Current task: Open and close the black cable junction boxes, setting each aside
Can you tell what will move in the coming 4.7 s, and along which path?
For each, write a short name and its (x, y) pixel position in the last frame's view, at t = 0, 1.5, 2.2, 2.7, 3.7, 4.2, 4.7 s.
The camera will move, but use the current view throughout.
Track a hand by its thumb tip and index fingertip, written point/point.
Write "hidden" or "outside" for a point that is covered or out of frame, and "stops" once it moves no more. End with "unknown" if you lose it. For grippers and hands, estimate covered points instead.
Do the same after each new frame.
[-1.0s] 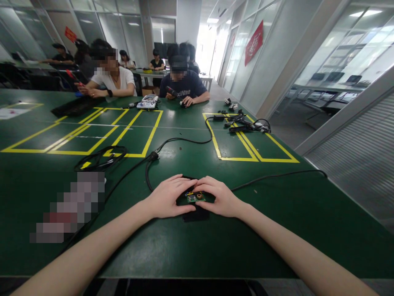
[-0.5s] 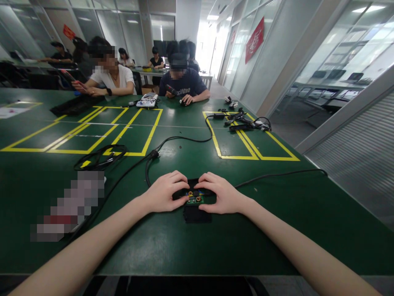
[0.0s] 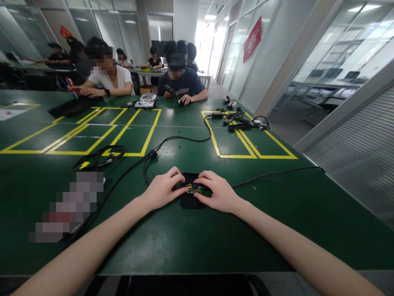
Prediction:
left hand: (186, 187)/(183, 185) (187, 204)/(182, 193) (178, 192)/(179, 192) (177, 193)/(178, 194) (177, 192)/(182, 194) (178, 191)/(181, 194) (182, 181)/(184, 174)
right hand: (195, 194)/(193, 186) (203, 201)/(205, 195) (203, 184)/(202, 188) (201, 186)/(202, 190) (205, 189)/(203, 189) (205, 190)/(203, 190) (199, 179)/(199, 174)

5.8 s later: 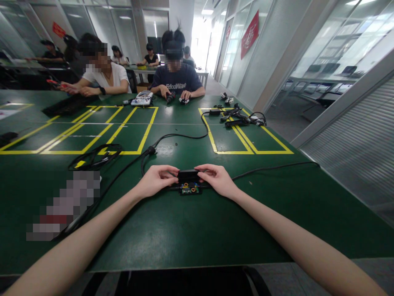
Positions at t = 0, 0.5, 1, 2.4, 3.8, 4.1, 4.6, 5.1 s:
left hand: (179, 181)/(181, 174) (178, 182)/(180, 176) (173, 181)/(179, 180) (185, 188)/(184, 183) (189, 183)/(184, 188) (189, 187)/(181, 181) (189, 188)/(185, 183) (190, 187)/(187, 185)
right hand: (196, 174)/(192, 170) (198, 172)/(193, 173) (199, 173)/(196, 180) (194, 189)/(191, 182) (197, 188)/(187, 180) (194, 189)/(188, 184) (193, 188)/(190, 180) (192, 193)/(186, 182)

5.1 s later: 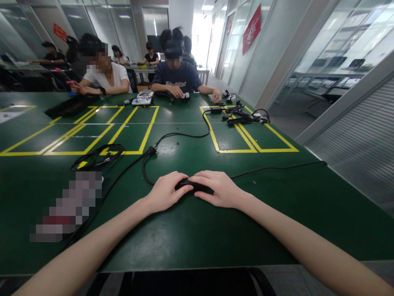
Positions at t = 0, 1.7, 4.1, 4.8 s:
black cable junction box with circuit board: (192, 186) hidden (262, 148) (190, 191)
left hand: (192, 186)/(189, 184) (188, 195)/(194, 192) (189, 195)/(193, 193) (191, 197)/(193, 181)

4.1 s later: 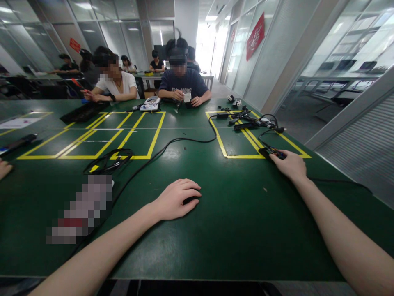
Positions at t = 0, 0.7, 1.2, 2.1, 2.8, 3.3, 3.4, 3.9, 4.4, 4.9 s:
black cable junction box with circuit board: (272, 154) (199, 197) (198, 194) (199, 188) (198, 186) (199, 183) (200, 186) (200, 190) (199, 185) (198, 186)
left hand: (198, 201)/(202, 200) (200, 204)/(202, 187) (203, 205)/(203, 179) (190, 185)/(192, 184) (190, 184)/(195, 181) (189, 179)/(190, 181) (190, 183)/(191, 185) (194, 198)/(193, 189) (186, 188)/(189, 186) (186, 185)/(188, 187)
right hand: (269, 154)/(273, 152) (203, 201)/(196, 193) (201, 195)/(196, 188) (202, 191)/(197, 179) (205, 186)/(198, 182) (217, 181)/(216, 183) (217, 185)/(218, 187) (214, 190)/(212, 191) (211, 184)/(208, 183) (210, 185)/(208, 185)

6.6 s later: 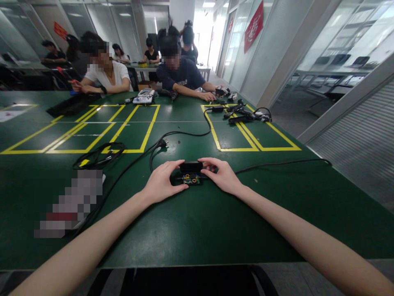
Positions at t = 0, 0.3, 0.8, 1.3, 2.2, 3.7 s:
black plastic junction box lid: (191, 168) (190, 169) (192, 176) (192, 176) (193, 178) (192, 180)
left hand: (185, 185)/(185, 162) (185, 184)/(185, 164) (185, 185)/(185, 177) (186, 186)/(185, 180) (190, 185)/(189, 178) (194, 190)/(187, 182)
right hand: (202, 170)/(196, 162) (202, 171)/(195, 163) (200, 171)/(198, 175) (199, 186)/(197, 176) (195, 185)/(195, 179) (198, 185)/(199, 181)

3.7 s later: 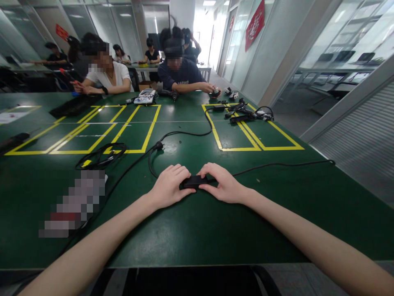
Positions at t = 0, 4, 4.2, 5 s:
black cable junction box with circuit board: (193, 183) hidden (259, 145) (199, 186)

